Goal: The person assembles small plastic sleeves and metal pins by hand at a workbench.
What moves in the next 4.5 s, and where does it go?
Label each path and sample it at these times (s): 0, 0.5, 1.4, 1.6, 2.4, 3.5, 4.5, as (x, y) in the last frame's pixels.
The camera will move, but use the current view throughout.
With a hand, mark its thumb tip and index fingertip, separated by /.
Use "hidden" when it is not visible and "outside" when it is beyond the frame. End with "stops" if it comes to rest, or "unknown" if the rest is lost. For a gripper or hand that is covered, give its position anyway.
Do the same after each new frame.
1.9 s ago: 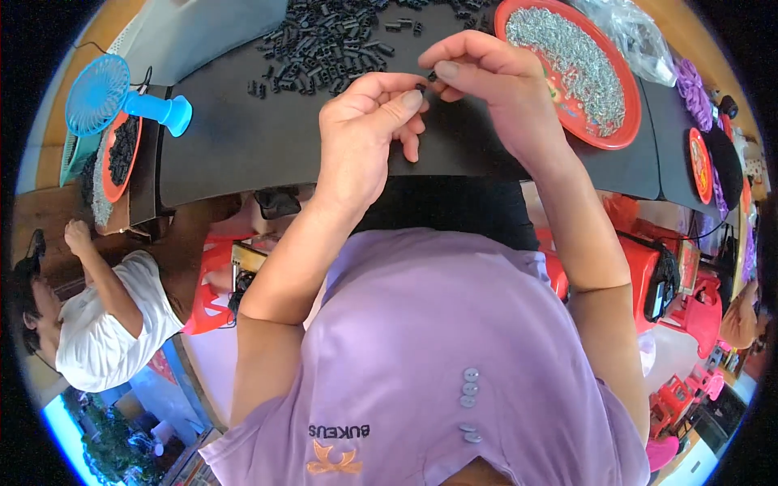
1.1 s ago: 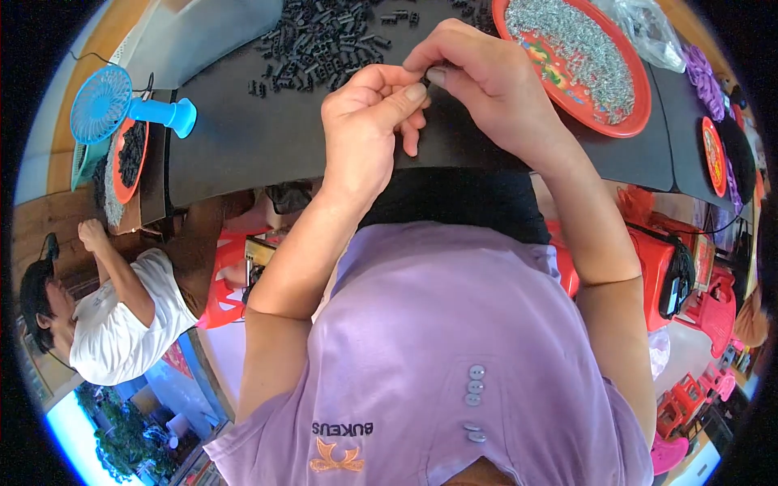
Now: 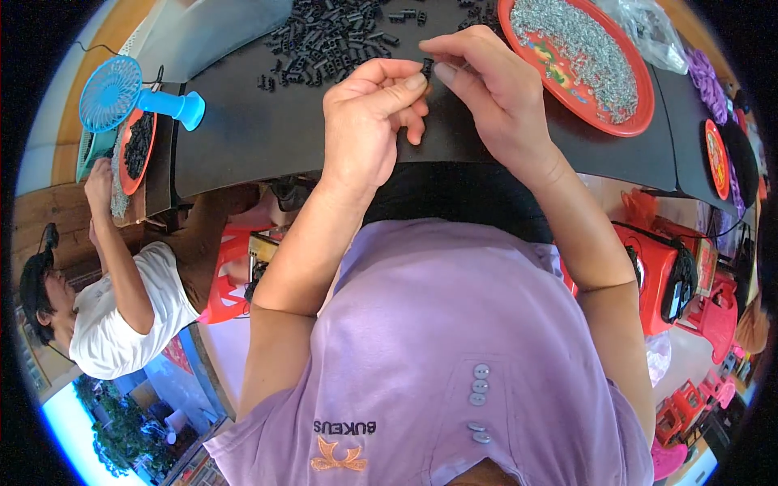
black plastic sleeve: (427, 73) (424, 76) (439, 97) (439, 99) (439, 97) hidden hidden
short black plastic cap: (428, 63) (426, 65) (444, 85) (444, 87) (443, 84) hidden hidden
left hand: (416, 74)/(421, 73) (414, 73)/(422, 74) (407, 67)/(427, 85) (408, 66)/(427, 85) (416, 84)/(431, 87) outside (400, 36)/(400, 24)
right hand: (445, 72)/(436, 52) (433, 90)/(433, 64) (433, 102)/(449, 78) (431, 105)/(446, 76) (439, 99)/(445, 73) (469, 132)/(476, 110) (501, 124)/(512, 109)

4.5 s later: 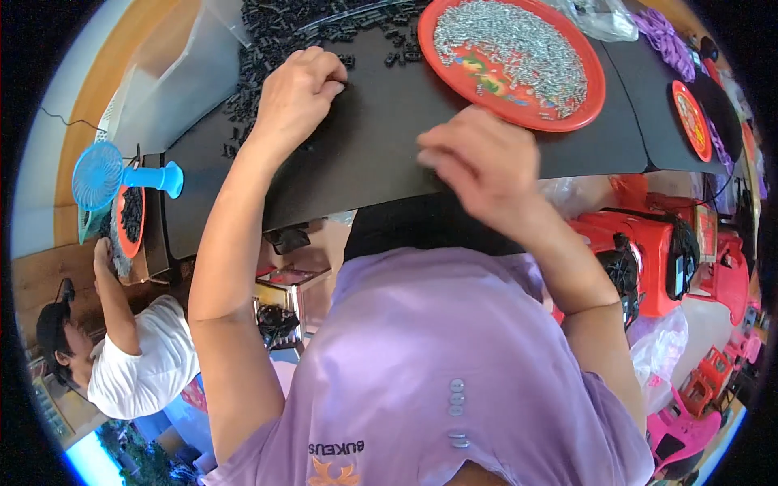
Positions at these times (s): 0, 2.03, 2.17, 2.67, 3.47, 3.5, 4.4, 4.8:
black plastic sleeve: hidden hidden hidden (360, 98) (354, 115) (355, 116) (351, 114) (354, 120)
small silver metal pin: hidden (392, 116) (395, 121) (399, 116) (359, 111) (357, 112) hidden hidden
left hand: (337, 83)/(336, 71) (338, 97)/(341, 95) (317, 75)/(327, 68) (367, 108)/(358, 101) (360, 124)/(354, 113) (360, 124)/(355, 113) (346, 116)/(353, 107) (343, 120)/(353, 114)
right hand: (436, 153)/(440, 138) (400, 121)/(402, 113) (402, 123)/(404, 116) (407, 116)/(407, 109) (374, 109)/(372, 97) (371, 109)/(369, 97) (365, 121)/(349, 108) (366, 120)/(350, 108)

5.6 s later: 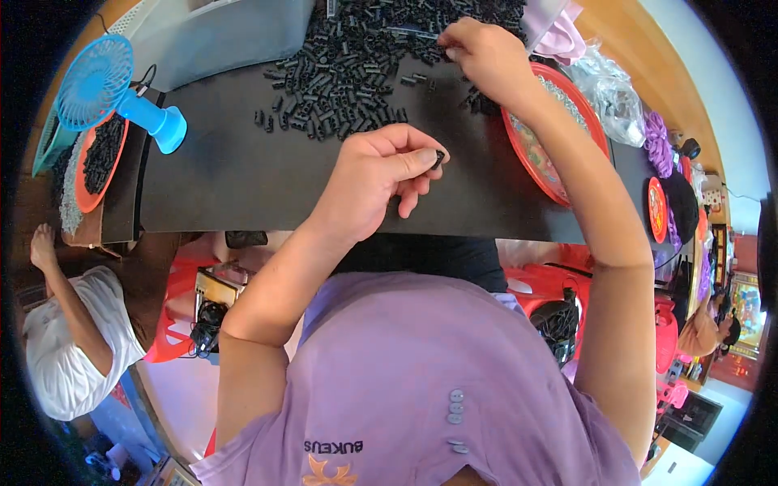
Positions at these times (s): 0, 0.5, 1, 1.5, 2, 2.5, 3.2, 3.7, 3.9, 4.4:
short black plastic cap: hidden hidden hidden hidden (450, 103) (445, 142) (436, 143) (433, 147) stops
left hand: (431, 150)/(442, 157) (432, 157)/(447, 163) (429, 154)/(447, 156) (432, 164)/(448, 160) (426, 151)/(441, 149) (429, 152)/(432, 145) (429, 156)/(429, 146) (427, 156)/(427, 150) (427, 155)/(424, 151) (430, 158)/(430, 155)
right hand: (452, 55)/(449, 43) (460, 59)/(456, 48) (424, 66)/(421, 59) (410, 72)/(408, 62) (453, 97)/(447, 90) (458, 137)/(445, 129) (447, 141)/(441, 134) (441, 153)/(444, 144) (439, 158)/(443, 147) (427, 176)/(442, 151)

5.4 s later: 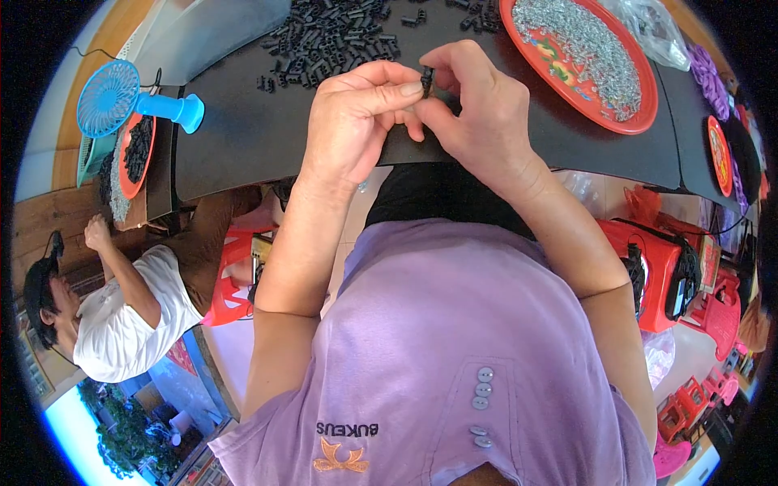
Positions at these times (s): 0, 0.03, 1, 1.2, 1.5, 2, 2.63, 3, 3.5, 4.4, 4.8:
black plastic sleeve: hidden hidden hidden hidden hidden hidden (447, 73) (452, 86) (456, 79) (427, 83) (413, 78)
left hand: (411, 81)/(420, 81) (410, 80)/(420, 80) (377, 53)/(379, 55) outside outside (426, 17)/(418, 9) (444, 66)/(452, 61) (442, 86)/(455, 75) (449, 83)/(452, 73) (427, 88)/(429, 80) (408, 83)/(412, 77)
right hand: (420, 98)/(435, 69) (418, 100)/(434, 71) (418, 105)/(435, 64) (468, 133)/(479, 99) (480, 137)/(491, 111) (547, 104)/(552, 95) (575, 59)/(564, 47) (586, 45)/(588, 43) (510, 66)/(502, 67) (435, 85)/(437, 73) (426, 54)/(421, 44)

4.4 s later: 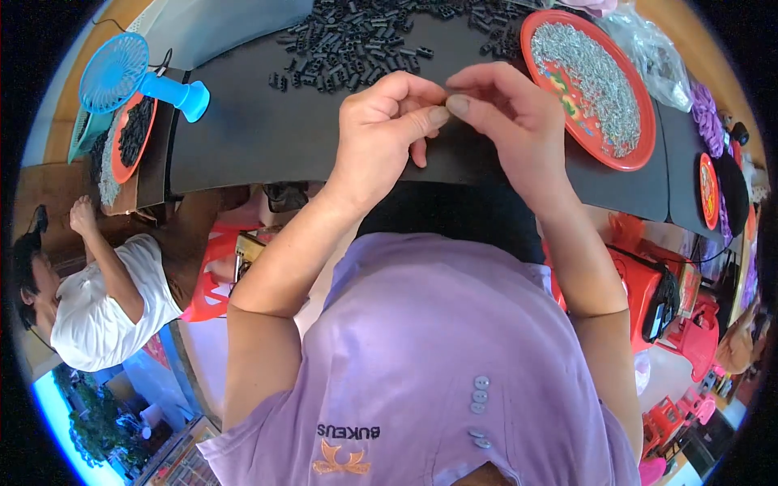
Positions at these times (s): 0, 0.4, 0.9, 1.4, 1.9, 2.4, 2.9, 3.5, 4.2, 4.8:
black plastic sleeve: (444, 103) (430, 97) (428, 103) (434, 111) (437, 115) (428, 100) (430, 94) stops
short black plastic cap: hidden hidden hidden hidden hidden (442, 62) (436, 82) stops
left hand: (443, 108)/(445, 101) (425, 101)/(428, 96) (424, 110)/(434, 101) (431, 119)/(438, 110) (435, 124)/(439, 115) (424, 109)/(433, 96) (428, 98)/(429, 89) (433, 97)/(434, 93) (435, 100)/(435, 94) (428, 98)/(432, 91)
right hand: (452, 106)/(455, 95) (447, 75)/(443, 64) (454, 5)/outside (479, 10)/(473, 4) (426, 30)/(424, 21) (449, 53)/(439, 54) (451, 77)/(435, 77) (456, 85)/(450, 80) (454, 89)/(451, 79) (446, 97)/(444, 79)

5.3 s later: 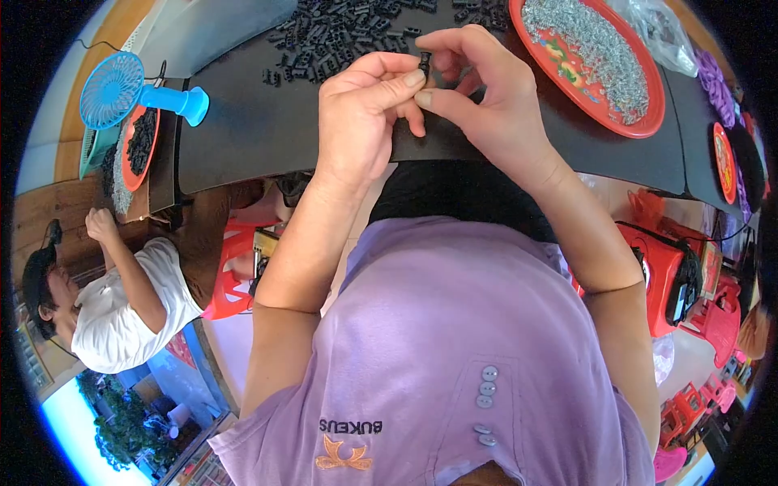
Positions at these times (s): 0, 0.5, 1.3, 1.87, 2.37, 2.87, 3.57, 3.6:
black plastic sleeve: (423, 72) (422, 80) (429, 87) hidden hidden hidden hidden hidden
short black plastic cap: (425, 58) (424, 65) (428, 77) hidden hidden hidden hidden hidden
left hand: (418, 71)/(424, 67) (399, 67)/(415, 68) (408, 74)/(419, 80) outside (442, 38)/(437, 27) (449, 54)/(457, 42) (425, 53)/(435, 53) (426, 55)/(436, 54)
right hand: (428, 92)/(429, 53) (422, 92)/(425, 60) (421, 107)/(428, 80) (499, 141)/(509, 119) (610, 69)/(608, 57) (594, 60)/(596, 54) (479, 53)/(470, 43) (478, 54)/(470, 43)

